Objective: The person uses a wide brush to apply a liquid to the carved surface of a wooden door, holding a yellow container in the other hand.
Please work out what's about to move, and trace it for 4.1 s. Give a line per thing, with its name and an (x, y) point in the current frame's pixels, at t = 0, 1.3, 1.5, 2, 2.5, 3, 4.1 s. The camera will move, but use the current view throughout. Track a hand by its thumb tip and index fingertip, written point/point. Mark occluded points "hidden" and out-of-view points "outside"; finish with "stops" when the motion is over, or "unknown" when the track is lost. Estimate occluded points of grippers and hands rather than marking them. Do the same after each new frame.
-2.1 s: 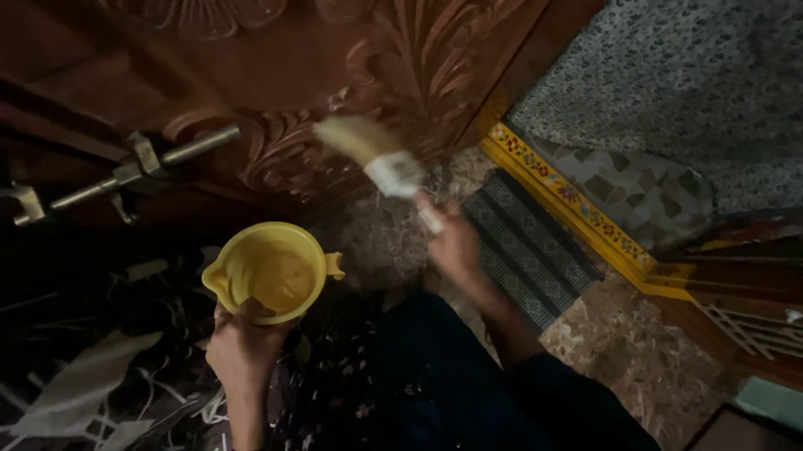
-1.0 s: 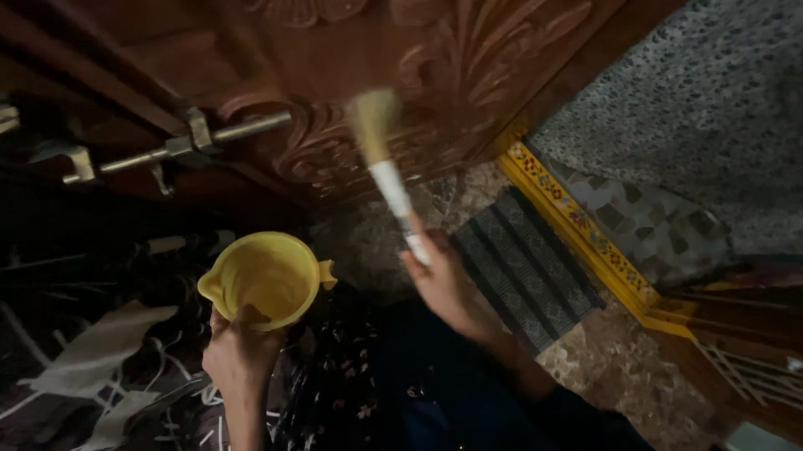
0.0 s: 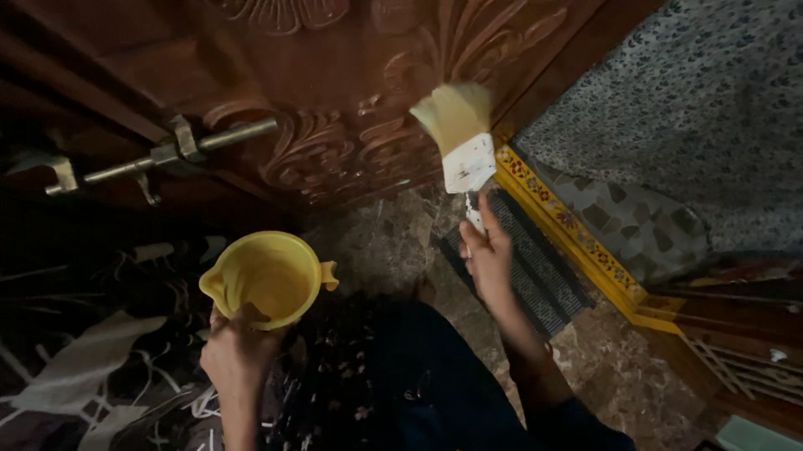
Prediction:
wide paintbrush with white handle: (465, 157) (379, 199) (378, 133) (366, 179) (357, 181) (387, 146) (504, 107)
right hand: (455, 230)/(470, 198) (414, 249)/(415, 210) (429, 229)/(428, 184) (410, 246)/(406, 205) (398, 240)/(397, 201) (421, 225)/(426, 186) (492, 203)/(512, 165)

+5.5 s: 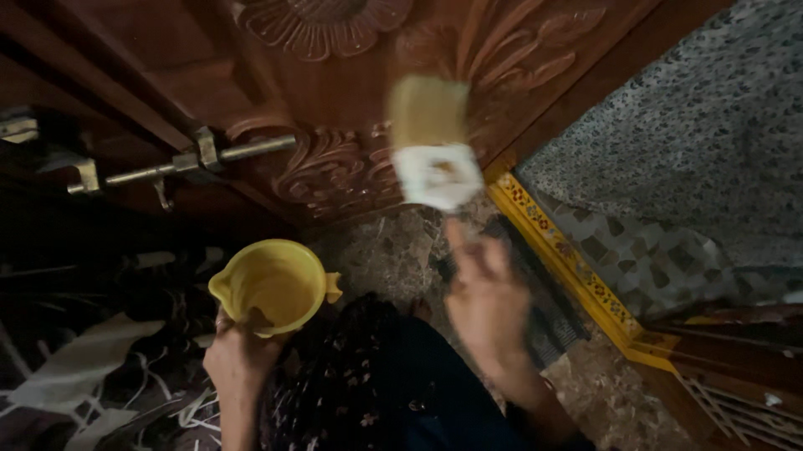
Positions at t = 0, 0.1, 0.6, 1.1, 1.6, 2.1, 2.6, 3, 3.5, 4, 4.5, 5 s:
wide paintbrush with white handle: (435, 168) (367, 177) (574, 123) (476, 140) (361, 204) (375, 188) (402, 204) (370, 231) (310, 203) (405, 161) (368, 199) (401, 177)
yellow plastic mug with spout: (275, 287) (276, 286) (268, 284) (271, 293) (274, 289) (263, 291) (259, 296) (262, 287) (258, 279) (248, 300) (266, 289) (252, 302)
left hand: (292, 325)/(261, 316) (293, 326)/(262, 314) (289, 327)/(257, 319) (296, 327)/(253, 319) (294, 326)/(261, 322) (285, 328)/(250, 323) (280, 334)/(249, 328) (277, 330)/(251, 326) (285, 321)/(247, 313) (276, 337)/(243, 329) (288, 328)/(256, 321) (275, 336)/(242, 333)
right hand: (471, 270)/(460, 226) (427, 272)/(410, 240) (533, 241)/(557, 203) (471, 240)/(484, 202) (400, 276)/(400, 229) (412, 258)/(414, 219) (430, 268)/(430, 231) (414, 274)/(405, 244) (398, 233)/(376, 212) (464, 226)/(447, 187) (402, 254)/(403, 217) (428, 244)/(428, 209)

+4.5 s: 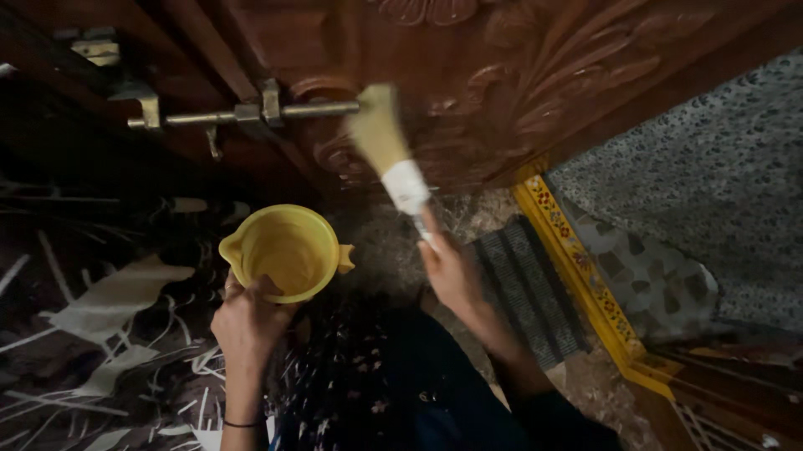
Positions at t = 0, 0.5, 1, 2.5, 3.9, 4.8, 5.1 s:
wide paintbrush with white handle: (403, 180) (442, 164) (347, 231) (381, 217) (400, 191) (498, 195) (382, 200)
yellow plastic mug with spout: (286, 253) (270, 263) (280, 264) (284, 256) (292, 243) (290, 244) (285, 250)
left hand: (301, 294)/(271, 282) (288, 300)/(256, 291) (298, 301)/(266, 290) (299, 297)/(270, 285) (304, 293)/(270, 276) (301, 296)/(268, 271) (297, 298)/(269, 281)
right hand: (427, 242)/(435, 205) (457, 237)/(464, 202) (383, 270)/(376, 249) (410, 264)/(410, 233) (418, 266)/(429, 231) (475, 265)/(482, 241) (420, 274)/(425, 238)

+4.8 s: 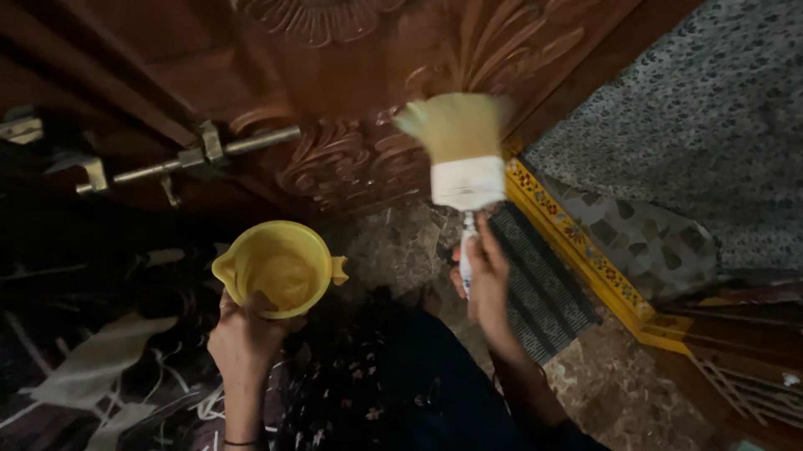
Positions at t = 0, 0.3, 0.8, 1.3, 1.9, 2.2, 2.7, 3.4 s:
wide paintbrush with white handle: (467, 175) (355, 206) (485, 168) (508, 171) (427, 146) (475, 165) (465, 166) (447, 146)
right hand: (460, 248)/(463, 224) (408, 269)/(406, 233) (461, 234)/(482, 201) (485, 231)/(501, 202) (442, 231)/(450, 191) (449, 228)/(471, 194) (461, 234)/(472, 207) (446, 222)/(461, 192)

